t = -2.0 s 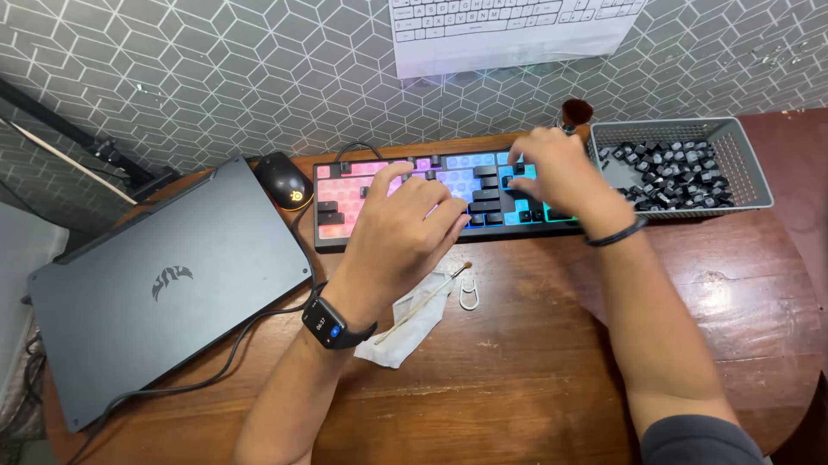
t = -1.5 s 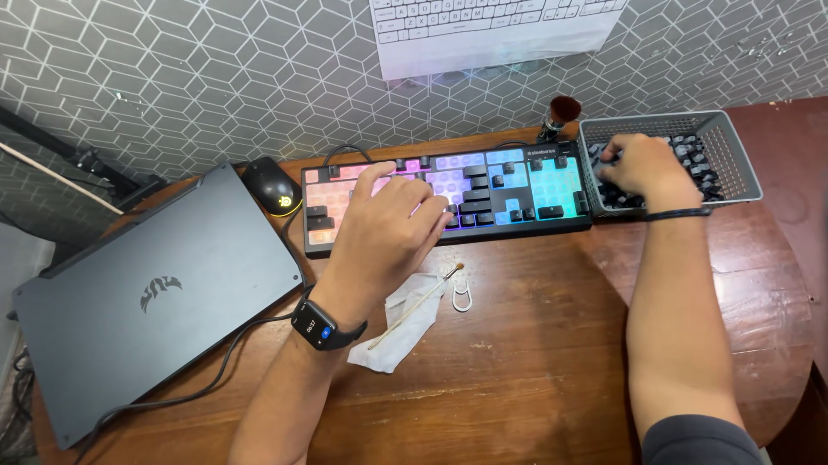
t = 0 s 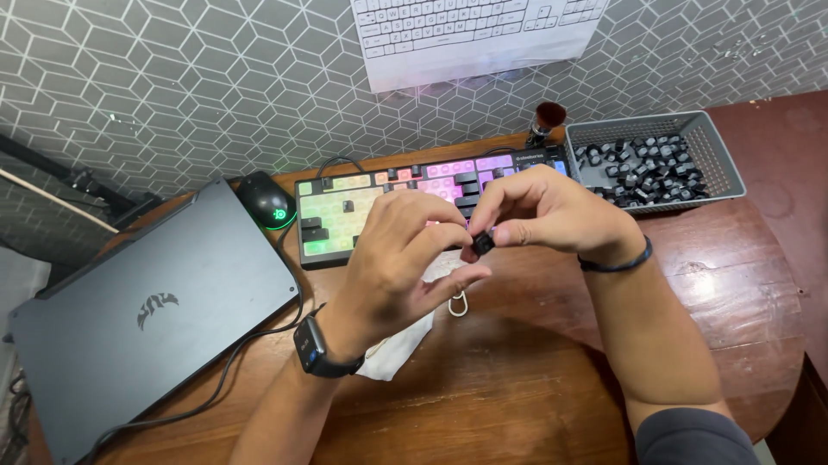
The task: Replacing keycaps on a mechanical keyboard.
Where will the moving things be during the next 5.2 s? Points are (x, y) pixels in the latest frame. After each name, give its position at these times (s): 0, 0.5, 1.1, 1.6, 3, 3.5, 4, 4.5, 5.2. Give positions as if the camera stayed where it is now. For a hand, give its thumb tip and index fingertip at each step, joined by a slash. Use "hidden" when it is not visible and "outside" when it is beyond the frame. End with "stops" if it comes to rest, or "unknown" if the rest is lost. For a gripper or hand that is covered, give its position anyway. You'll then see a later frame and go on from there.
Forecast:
black keycap: (483, 243) (446, 214) (448, 166) stops
black keycap: hidden hidden hidden hidden hidden hidden hidden (584, 157) (556, 122)
left hand: (487, 271)/(465, 240) (446, 227)/(434, 203) (352, 206)/(356, 180) (356, 208)/(357, 180) (326, 200)/(335, 169) (330, 200)/(338, 172) stops
right hand: (498, 240)/(479, 232) (462, 232)/(454, 212) (452, 171)/(451, 160) (446, 175)/(443, 165) (451, 173)/(446, 164) (448, 172)/(445, 165) (569, 139)/(573, 131) (583, 171)/(588, 159) (570, 141)/(564, 122)

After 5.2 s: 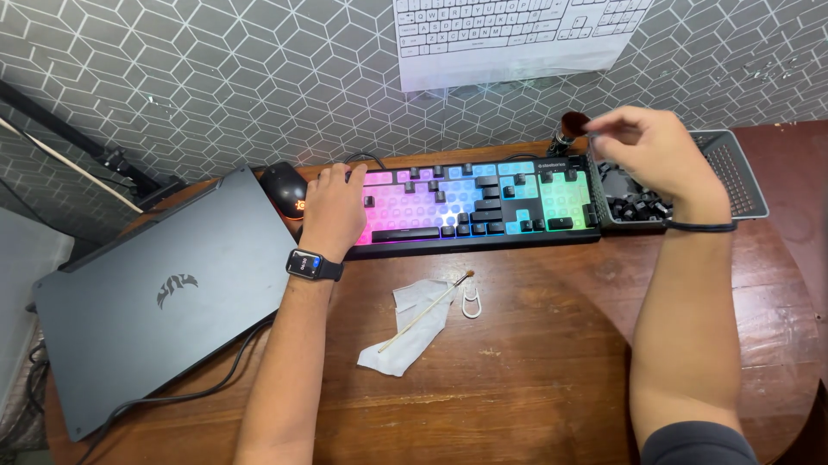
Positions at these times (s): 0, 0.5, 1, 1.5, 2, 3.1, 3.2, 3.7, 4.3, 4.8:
black keycap: (586, 128) (541, 208) (529, 210) (528, 261) (563, 357) (577, 207) (581, 211) (584, 219) stops
right hand: (599, 148)/(594, 129) (560, 213)/(554, 185) (545, 217)/(537, 199) (548, 278)/(542, 236) (597, 368)/(570, 317) (580, 208)/(573, 194) (583, 218)/(580, 206) (585, 228)/(583, 219) (583, 228)/(589, 217) (581, 219)/(584, 215)

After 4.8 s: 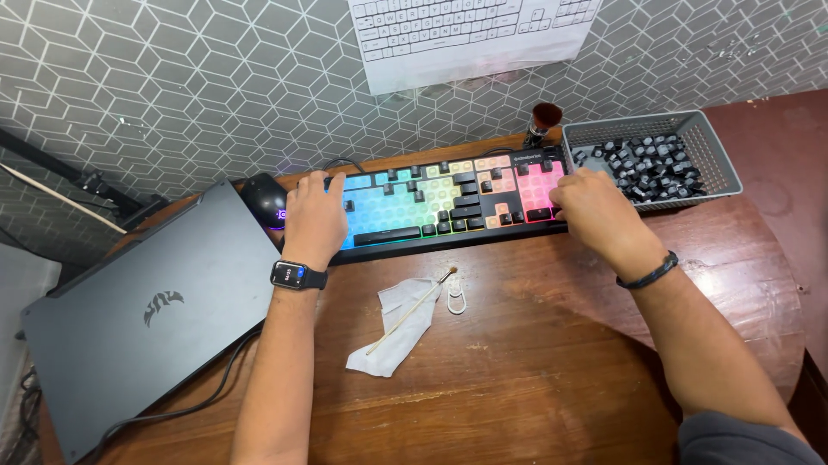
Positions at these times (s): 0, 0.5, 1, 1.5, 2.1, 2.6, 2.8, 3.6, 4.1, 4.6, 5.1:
black keycap: (444, 167) (444, 167) (444, 167) (444, 167) (444, 167) (444, 167) (444, 167) hidden hidden (475, 214) (454, 233)
black keycap: hidden hidden hidden hidden (589, 180) (597, 147) (546, 170) (559, 140) (566, 146) (546, 171) (527, 212)
left hand: (335, 203)/(340, 174) (335, 201)/(340, 174) (337, 202)/(341, 173) (338, 200)/(342, 170) (339, 202)/(341, 172) (338, 202)/(340, 173) (341, 207)/(343, 177) (463, 152)/(467, 146) (456, 153)/(459, 151) (477, 230)/(484, 178) (466, 255)/(478, 216)
right hand: (560, 212)/(563, 207) (567, 213)/(567, 206) (562, 218)/(565, 205) (566, 203)/(563, 206) (594, 185)/(585, 177) (595, 155)/(594, 143) (552, 169)/(551, 159) (568, 140)/(561, 130) (570, 154)/(562, 133) (547, 182)/(546, 158) (534, 219)/(536, 195)

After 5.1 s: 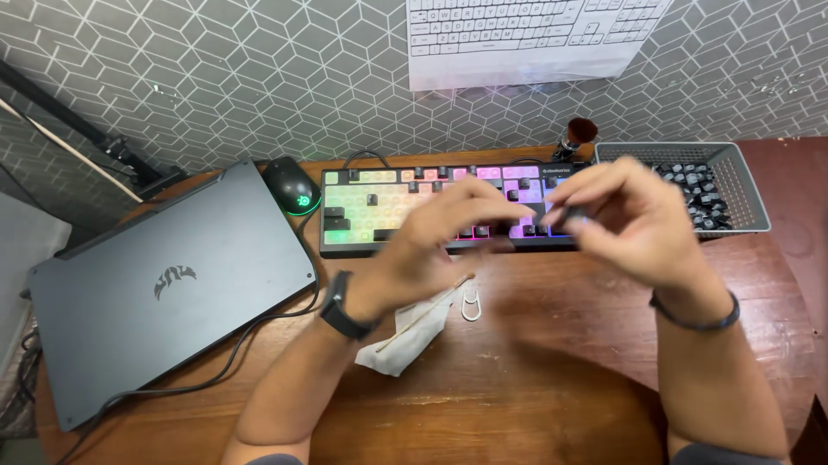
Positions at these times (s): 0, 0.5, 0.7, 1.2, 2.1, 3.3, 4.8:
black keycap: (502, 227) (332, 173) stops
black keycap: (567, 217) (576, 172) (562, 178) (552, 185) (542, 191) (472, 220) (428, 219)
left hand: (504, 252)/(526, 214) (331, 178)/(334, 166) (334, 179)/(337, 167) (331, 181)/(337, 168) (332, 180)/(337, 169) (453, 235)/(458, 207) (361, 212)/(340, 175)
right hand: (572, 226)/(579, 201) (572, 180)/(580, 162) (560, 188)/(563, 169) (549, 195)/(554, 181) (540, 202)/(542, 186) (481, 237)/(481, 206) (433, 229)/(429, 213)

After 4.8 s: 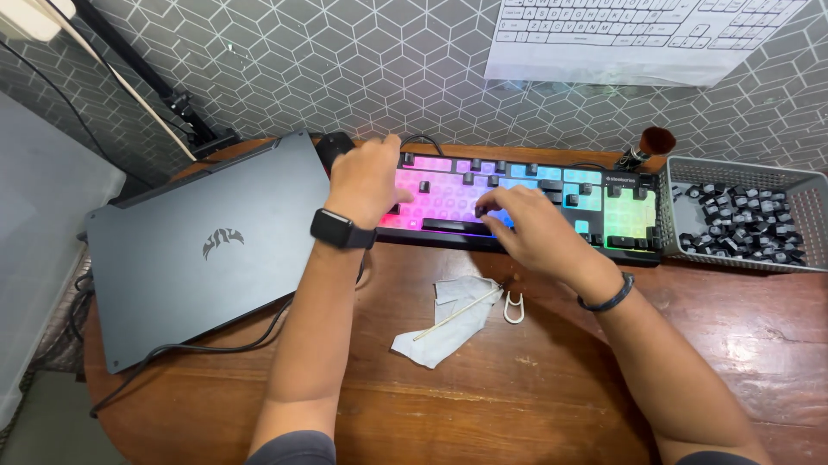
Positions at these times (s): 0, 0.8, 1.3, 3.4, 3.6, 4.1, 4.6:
black keycap: (481, 211) (484, 219) (494, 207) (509, 199) (509, 198) hidden hidden
left hand: (410, 194)/(393, 155) (449, 203)/(436, 163) (456, 209)/(442, 157) (474, 216)/(460, 156) (474, 216)/(459, 156) (532, 197)/(557, 166) (495, 186)/(501, 178)
right hand: (485, 221)/(483, 205) (487, 231)/(483, 213) (499, 216)/(495, 201) (516, 205)/(515, 190) (518, 206)/(516, 190) (541, 185)/(537, 176) (541, 203)/(539, 190)

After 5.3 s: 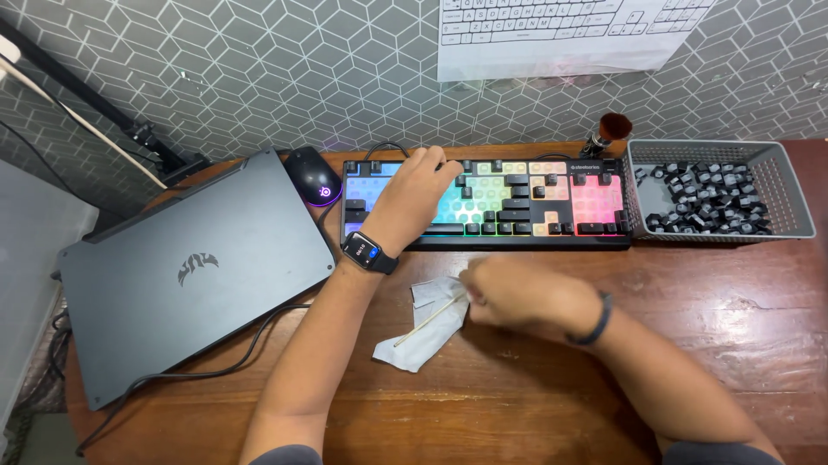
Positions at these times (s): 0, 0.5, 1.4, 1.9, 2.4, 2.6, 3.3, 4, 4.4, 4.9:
white keycap puller: (490, 248) (490, 208) (489, 214) (487, 207) (490, 205) (491, 204) (485, 197) (492, 279) stops
black keycap: (489, 216) (489, 216) (489, 216) hidden hidden hidden (475, 200) (472, 204) stops
left hand: (436, 183)/(452, 173) (476, 220)/(475, 206) (480, 218)/(472, 218) (485, 224)/(479, 210) (485, 220)/(480, 210) (487, 218)/(481, 210) (486, 214)/(471, 199) (470, 214)/(462, 204) (478, 219)/(469, 208) (476, 220)/(464, 207)
right hand: (483, 302)/(488, 293) (501, 215)/(505, 206) (493, 217)/(497, 211) (489, 213)/(498, 210) (493, 211)/(503, 209) (494, 208)/(504, 206) (480, 203)/(496, 199) (489, 267)/(490, 260) (479, 216)/(477, 205) (480, 212)/(479, 205)

